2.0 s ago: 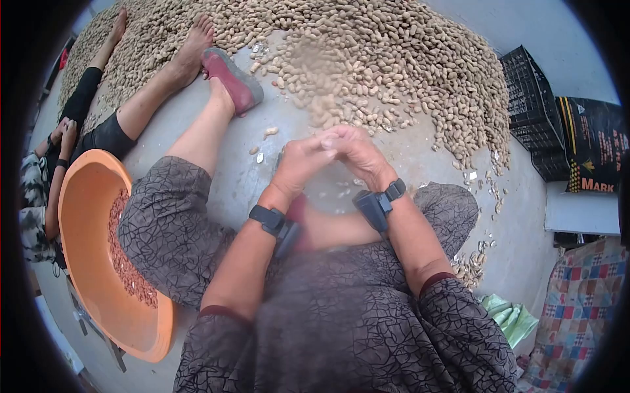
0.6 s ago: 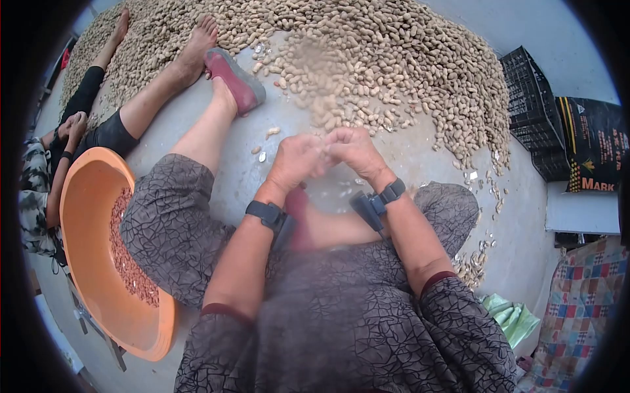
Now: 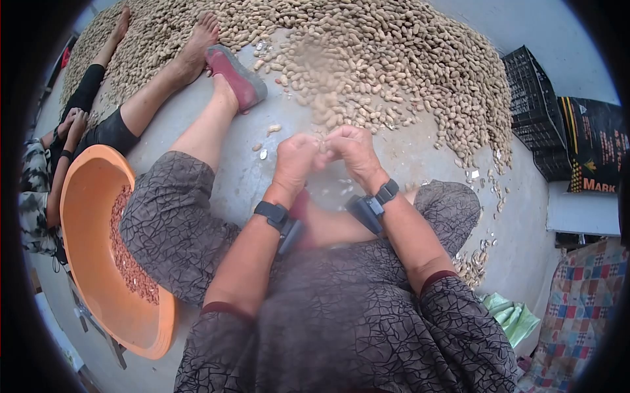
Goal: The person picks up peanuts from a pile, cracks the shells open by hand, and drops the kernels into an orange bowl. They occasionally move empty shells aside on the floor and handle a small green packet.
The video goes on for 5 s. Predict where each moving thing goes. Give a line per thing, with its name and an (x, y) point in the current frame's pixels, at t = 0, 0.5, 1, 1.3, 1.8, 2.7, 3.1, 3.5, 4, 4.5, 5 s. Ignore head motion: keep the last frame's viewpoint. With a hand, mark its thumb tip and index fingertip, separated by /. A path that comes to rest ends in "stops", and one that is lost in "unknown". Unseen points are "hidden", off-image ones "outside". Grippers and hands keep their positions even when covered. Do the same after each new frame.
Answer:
peanut pod: (322, 144) (322, 139) (321, 141) (323, 141) (322, 145) (329, 140) (333, 138) (336, 137) (336, 140) (338, 140) (327, 141)
left hand: (317, 143)/(320, 143) (316, 140)/(319, 137) (320, 140)/(321, 136) (321, 142)/(322, 140) (319, 142)/(320, 140) (320, 147)/(327, 137) (324, 149)/(328, 143) (323, 149)/(327, 141) (324, 160)/(334, 153) (327, 159)/(331, 149) (328, 141)/(325, 142)
right hand: (331, 142)/(328, 140) (332, 135)/(330, 133) (325, 142)/(325, 143) (327, 147)/(328, 147) (330, 145)/(329, 144) (337, 137)/(334, 136) (343, 132)/(338, 132) (345, 130)/(340, 132) (341, 136)/(340, 138) (341, 136)/(342, 138) (332, 142)/(329, 140)

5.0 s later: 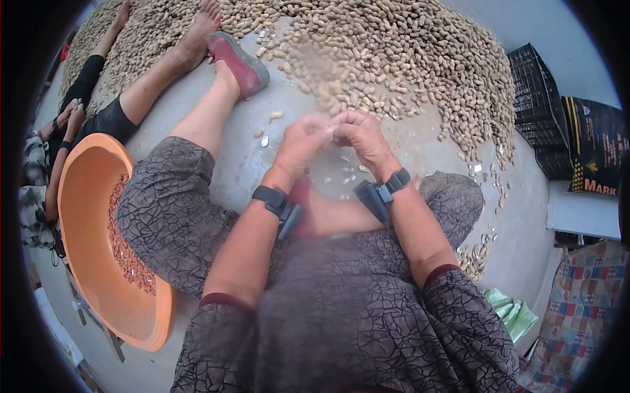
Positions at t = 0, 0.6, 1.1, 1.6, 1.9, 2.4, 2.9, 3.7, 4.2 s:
left hand: (332, 128)/(329, 129) (316, 124)/(323, 122) (317, 127)/(325, 123) (320, 131)/(327, 126) (318, 128)/(325, 123) (324, 132)/(330, 126) (327, 142)/(338, 135) (323, 122)/(332, 126) (318, 129)/(325, 118)
right hand: (336, 129)/(333, 127) (342, 128)/(335, 129) (340, 128)/(340, 136) (338, 146)/(339, 147) (315, 170)/(313, 164) (353, 185)/(352, 179) (356, 163)/(358, 161) (350, 139)/(347, 137) (346, 141)/(349, 137)

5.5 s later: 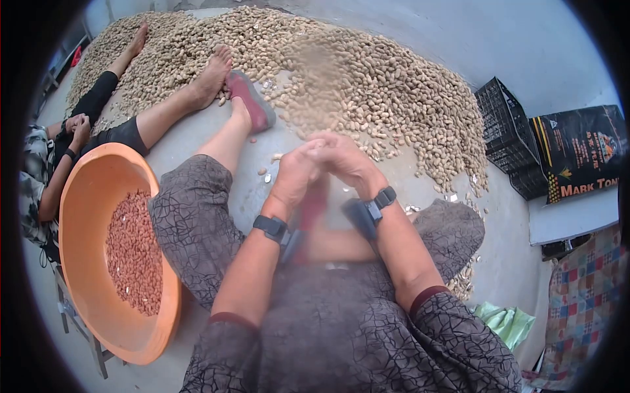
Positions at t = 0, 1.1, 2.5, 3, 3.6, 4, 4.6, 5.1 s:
left hand: (321, 156)/(326, 143) (329, 144)/(333, 140) (330, 142)/(332, 140) (312, 135)/(317, 136) (316, 145)/(323, 143) (310, 143)/(319, 142) (304, 148)/(314, 150) (302, 146)/(310, 148)
right hand: (315, 144)/(310, 146) (326, 138)/(321, 140) (326, 132)/(324, 137) (323, 138)/(321, 144) (322, 140)/(320, 148) (318, 141)/(315, 145) (315, 148)/(316, 150) (314, 156)/(311, 149)

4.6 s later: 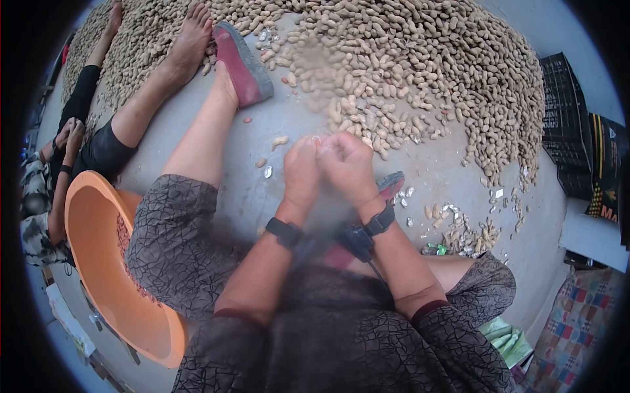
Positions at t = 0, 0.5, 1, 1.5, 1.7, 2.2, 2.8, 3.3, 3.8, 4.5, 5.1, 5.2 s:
long pale peanut pod: hidden hidden hidden hidden (364, 140) (366, 140) (349, 144) (346, 151) (350, 149) (341, 154) (340, 145) (339, 144)
left hand: (309, 141)/(323, 142) (306, 137)/(318, 141) (307, 139)/(319, 140) (296, 145)/(303, 134) (306, 147)/(313, 139) (319, 156)/(328, 146) (322, 159)/(330, 157) (335, 208)/(337, 204) (324, 166)/(330, 167) (337, 155)/(344, 151) (337, 146)/(345, 154) (335, 145)/(344, 155)
right hand: (322, 147)/(324, 150) (322, 160)/(316, 150) (325, 156)/(326, 151) (348, 148)/(357, 144) (360, 149)/(368, 141) (368, 146)/(372, 140) (362, 145)/(354, 143) (358, 148)/(352, 149) (365, 146)/(358, 146) (349, 150)/(349, 149) (345, 143)/(346, 149) (344, 143)/(345, 150)

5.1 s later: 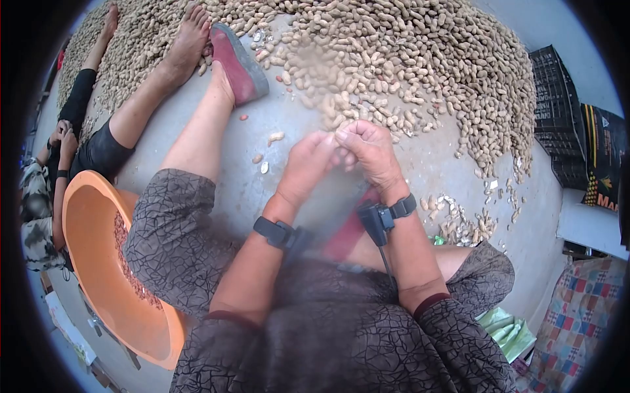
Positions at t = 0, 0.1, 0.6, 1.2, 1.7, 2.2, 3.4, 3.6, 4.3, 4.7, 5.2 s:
long pale peanut pod: (335, 136) (334, 135) (329, 145) (316, 140) (317, 142) (328, 144) (329, 144) (327, 144) (328, 145) (352, 146) (327, 142)
left hand: (331, 137)/(340, 145) (329, 136)/(339, 146) (318, 136)/(327, 151) (305, 130)/(325, 139) (312, 132)/(332, 137) (315, 133)/(326, 140) (318, 133)/(331, 138) (316, 136)/(328, 139) (318, 140)/(329, 139) (311, 136)/(319, 138) (319, 140)/(325, 135)
right hand: (340, 134)/(340, 140) (339, 133)/(339, 141) (339, 134)/(337, 140) (323, 148)/(322, 139) (323, 147)/(321, 142) (337, 138)/(333, 140) (343, 136)/(338, 139) (341, 138)/(337, 139) (338, 138)/(335, 142) (357, 128)/(347, 139) (329, 141)/(328, 145)

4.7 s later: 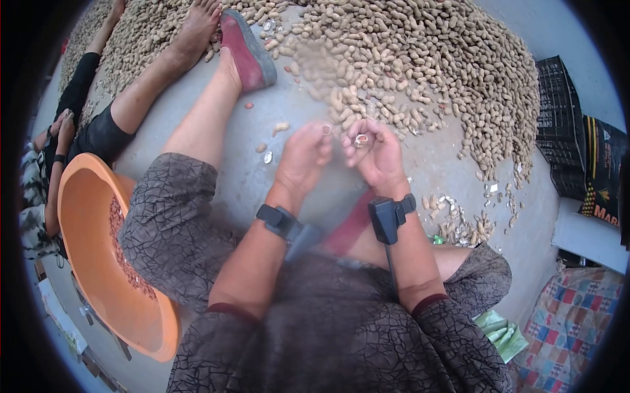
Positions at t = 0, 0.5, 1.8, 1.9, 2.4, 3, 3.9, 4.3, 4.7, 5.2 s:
long pale peanut pod: (361, 140) (335, 134) (326, 144) (324, 140) (328, 144) (325, 142) (322, 140) (325, 145) (325, 145) (340, 144)
left hand: (319, 127)/(327, 129) (327, 131)/(333, 127) (314, 128)/(325, 126) (312, 126)/(323, 123) (318, 126)/(324, 128) (314, 133)/(320, 140) (314, 126)/(323, 137) (319, 134)/(327, 138) (315, 141)/(323, 135) (319, 129)/(329, 132)
right hand: (367, 122)/(356, 132) (338, 133)/(336, 137) (334, 138)/(328, 142) (332, 135)/(326, 138) (333, 136)/(328, 138) (326, 141)/(327, 147) (326, 144)/(329, 143) (333, 142)/(333, 143) (325, 142)/(324, 143) (346, 131)/(335, 132)

